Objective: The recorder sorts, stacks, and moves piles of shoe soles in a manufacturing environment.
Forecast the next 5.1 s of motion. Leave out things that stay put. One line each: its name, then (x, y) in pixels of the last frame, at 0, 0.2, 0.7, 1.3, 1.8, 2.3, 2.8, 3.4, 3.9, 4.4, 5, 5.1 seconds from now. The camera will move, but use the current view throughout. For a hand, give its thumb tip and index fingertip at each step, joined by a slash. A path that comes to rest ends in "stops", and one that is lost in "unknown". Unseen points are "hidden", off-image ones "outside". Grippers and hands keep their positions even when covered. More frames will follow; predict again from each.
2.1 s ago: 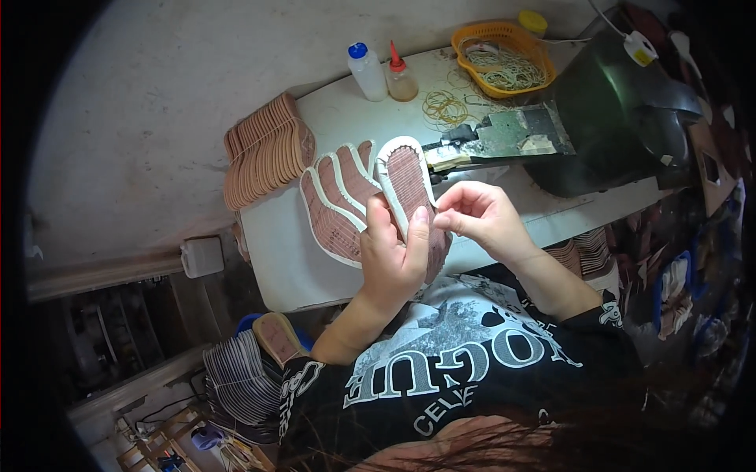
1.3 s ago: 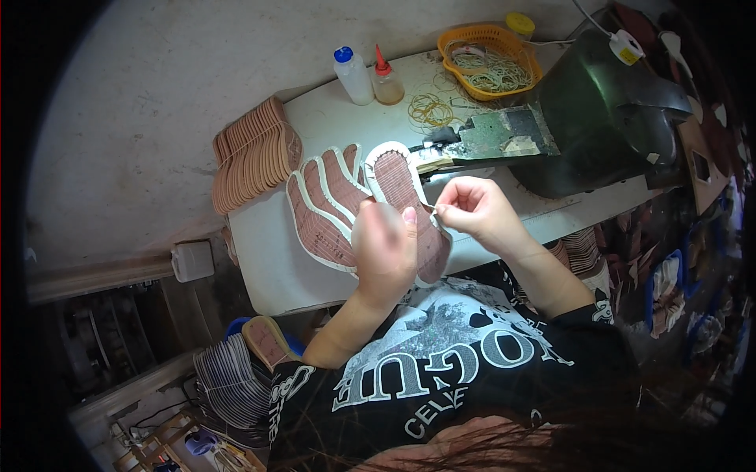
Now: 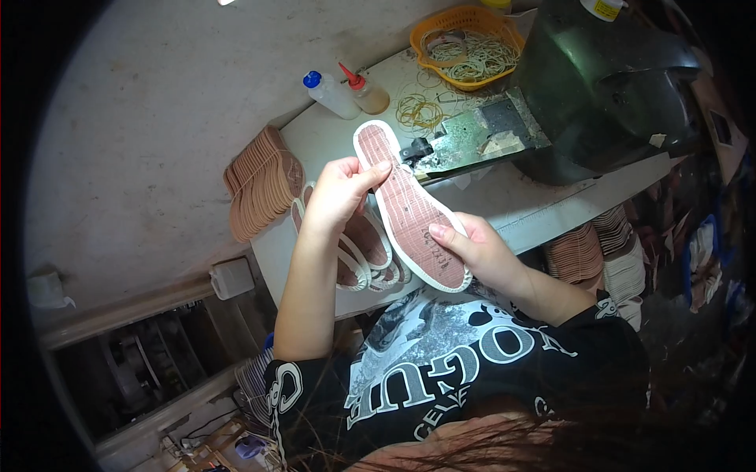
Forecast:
pink insole with white edging: (409, 210) (397, 192) (362, 254) (432, 270) (427, 286) (417, 269) (424, 261) (342, 204) (351, 152) (342, 176) (354, 275) (363, 289)
left hand: (388, 164)/(382, 179) (376, 144)/(370, 151) (313, 221)/(371, 220) (451, 297)/(416, 227) (445, 315)/(419, 242) (439, 291)/(399, 230) (426, 284)/(414, 221) (346, 200)/(328, 184) (361, 160)/(342, 145) (355, 172)/(323, 175) (367, 291)/(336, 297) (374, 300)/(341, 305)
right hand: (435, 229)/(415, 226) (417, 196)/(396, 200) (399, 304)/(398, 296) (451, 284)/(448, 265) (451, 305)/(439, 293) (443, 277)/(445, 254) (460, 257)/(451, 219) (395, 254)/(381, 254) (392, 200)/(381, 217) (394, 189)/(383, 214) (474, 300)/(451, 257) (453, 311)/(433, 255)

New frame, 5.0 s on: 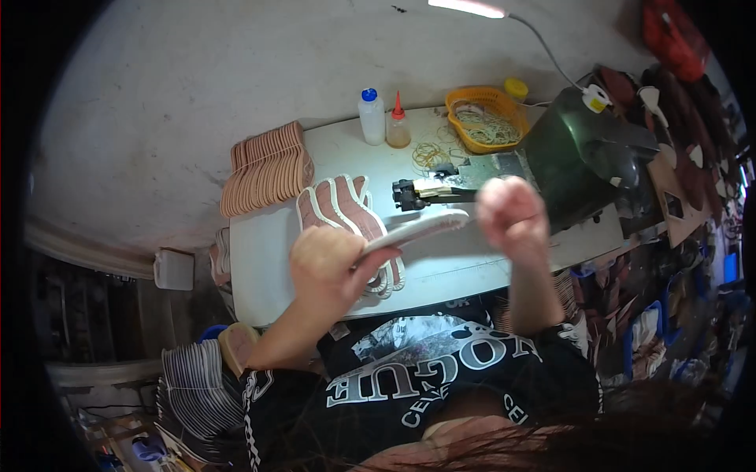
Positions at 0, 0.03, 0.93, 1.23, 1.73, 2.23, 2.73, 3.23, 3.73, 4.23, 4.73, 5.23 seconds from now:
pink insole with white edging: (384, 241) (391, 254) (406, 266) (335, 218) (335, 230) hidden hidden hidden hidden hidden hidden hidden
stack of white-edged insoles: (345, 216) (345, 216) (345, 216) (357, 239) (360, 230) (347, 232) (343, 223) (342, 230) (332, 265) stops
left hand: (391, 260)/(357, 260) (396, 269)/(361, 269) (282, 259)/(282, 248) (279, 225)/(314, 223) (314, 240)/(313, 228) (305, 240)/(309, 229) (303, 233)/(309, 226) (294, 220)/(310, 213) (296, 287)/(295, 275) (316, 272)/(290, 248) (318, 264)/(277, 244) (318, 260)/(293, 238)
right hand: (508, 252)/(489, 221) (491, 261)/(475, 219) (408, 227)/(409, 207) (284, 162)/(302, 141) (399, 228)/(391, 233) (410, 328)/(401, 325) (387, 304)/(390, 299) (375, 218)/(364, 230) (354, 269)/(355, 233) (350, 256)/(352, 238) (336, 268)/(360, 214) (333, 277)/(345, 218)

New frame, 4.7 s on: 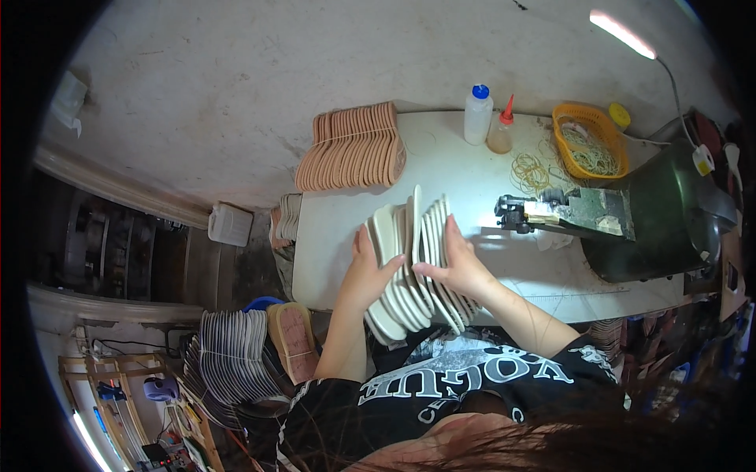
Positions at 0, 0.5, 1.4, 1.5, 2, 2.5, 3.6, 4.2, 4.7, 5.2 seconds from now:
stack of white-edged insoles: (413, 267) (412, 269) (417, 264) (417, 262) (417, 262) (420, 268) (413, 279) (412, 270) (418, 264) (383, 255)
left hand: (400, 261)/(360, 228) (400, 255)/(377, 226) (379, 252)/(370, 247) (374, 255)/(369, 250) (372, 269)/(367, 260) (401, 277)/(383, 261) (383, 271)/(370, 261) (392, 262)/(368, 242) (397, 262)/(365, 232) (377, 300)/(332, 251)
right hand: (419, 270)/(455, 219) (412, 277)/(439, 219) (413, 244)/(442, 192) (412, 261)/(438, 201) (418, 250)/(457, 201) (429, 270)/(434, 260) (424, 268)/(448, 268) (430, 271)/(457, 253) (435, 263)/(436, 251) (422, 279)/(436, 218)

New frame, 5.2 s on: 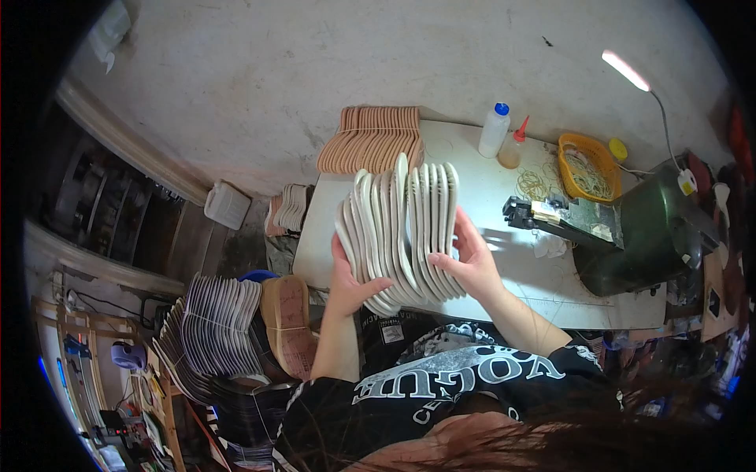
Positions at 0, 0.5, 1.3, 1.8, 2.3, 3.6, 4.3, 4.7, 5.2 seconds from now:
stack of white-edged insoles: (399, 234) (418, 252) (415, 252) (416, 263) (428, 293) (427, 304) (440, 325) (434, 322) (430, 323)
rubber band: hidden hidden hidden hidden hidden (452, 270) (462, 293) (475, 297) (445, 305)
left hand: (388, 274)/(349, 226) (409, 295)/(367, 225) (425, 240)/(389, 217) (423, 291)/(415, 220) (427, 329)/(443, 258) (427, 346)/(449, 283) (446, 303)/(458, 272) (452, 278)/(433, 280) (415, 278)/(399, 291)
right hand: (433, 260)/(451, 209) (428, 270)/(449, 211) (434, 248)/(435, 275) (436, 293)/(432, 304) (459, 263)/(460, 241) (454, 252)/(448, 251) (458, 303)/(462, 277) (473, 306)/(460, 277) (481, 330)/(477, 297)

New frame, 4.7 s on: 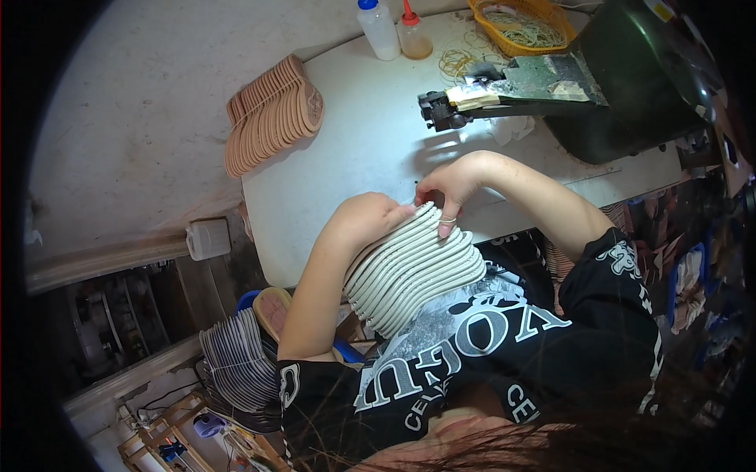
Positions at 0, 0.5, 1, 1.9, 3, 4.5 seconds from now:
stack of white-edged insoles: (413, 269) (410, 272) (386, 274) (377, 234) (340, 253) (354, 168)
rubber band: (446, 222) (417, 245) (393, 261) (373, 228) (354, 285) (360, 189)
left hand: (410, 215)/(394, 223) (372, 232)/(366, 250) (340, 251)/(356, 258) (327, 218)/(333, 217) (316, 262)/(327, 208) (356, 201)/(328, 174)
right hand: (446, 237)/(423, 205) (465, 262)/(451, 219) (444, 269)/(429, 230) (402, 209)/(414, 175) (335, 257)/(336, 178) (389, 203)/(390, 152)

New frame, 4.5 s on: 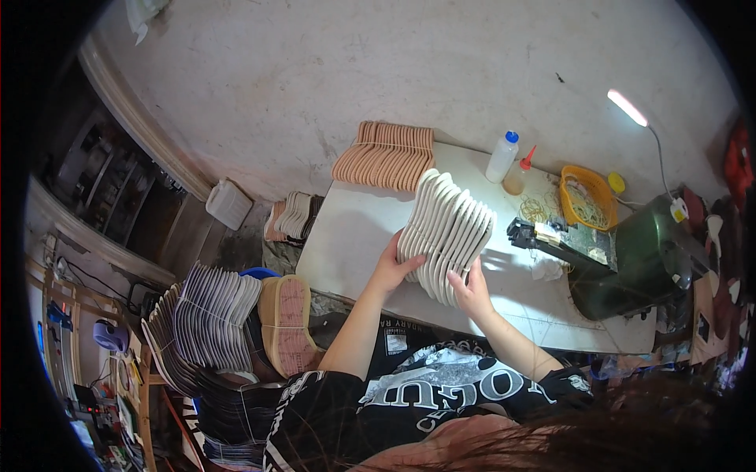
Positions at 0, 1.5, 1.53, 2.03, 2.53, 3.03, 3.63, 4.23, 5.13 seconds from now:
stack of white-edged insoles: (445, 236) (420, 265) (419, 264) (420, 261) (426, 261) (396, 136) (380, 142) stops
rubber band: (439, 253) (418, 262) (417, 262) (418, 260) (425, 265) (392, 135) (379, 141) stops
left hand: (424, 260)/(410, 230) (387, 274)/(381, 273) (384, 271)/(379, 271) (397, 261)/(392, 260) (409, 274)/(389, 256) (379, 157)/(353, 140) (266, 335)/(265, 331) (286, 284)/(268, 300) (273, 280)/(274, 304)
right hand: (446, 276)/(467, 243) (448, 244)/(451, 250) (447, 244)/(451, 249) (443, 253)/(455, 243) (446, 269)/(453, 257) (408, 159)/(427, 140) (347, 336)/(336, 317) (308, 348)/(306, 336) (310, 338)/(304, 333)

